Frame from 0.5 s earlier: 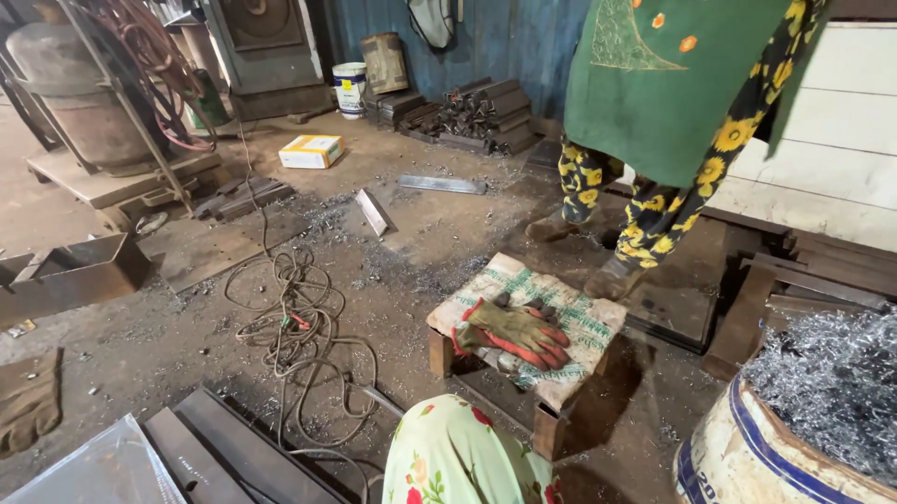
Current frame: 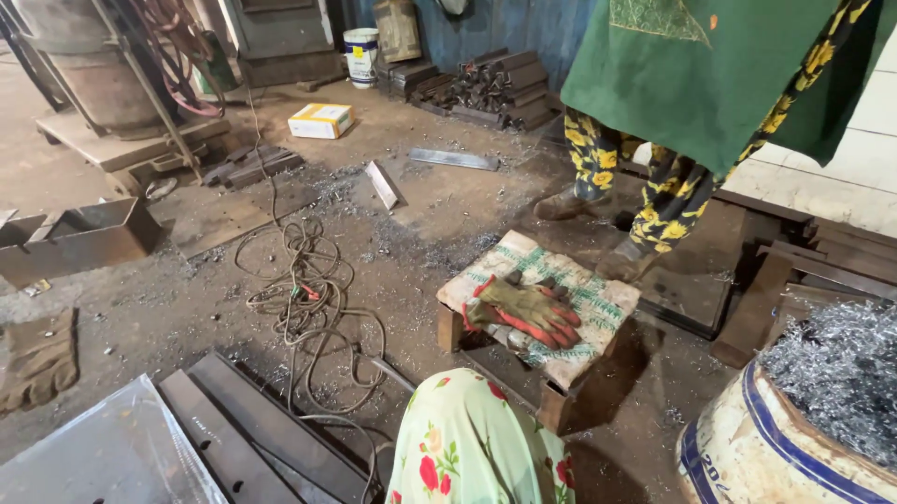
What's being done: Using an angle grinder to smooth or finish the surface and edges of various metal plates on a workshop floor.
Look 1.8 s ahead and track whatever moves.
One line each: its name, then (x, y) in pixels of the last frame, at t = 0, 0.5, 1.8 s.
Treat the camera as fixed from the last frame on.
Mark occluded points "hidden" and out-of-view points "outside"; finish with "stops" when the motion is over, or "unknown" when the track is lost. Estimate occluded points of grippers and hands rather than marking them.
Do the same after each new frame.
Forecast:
dark teal angle grinder: hidden outside (292, 434)

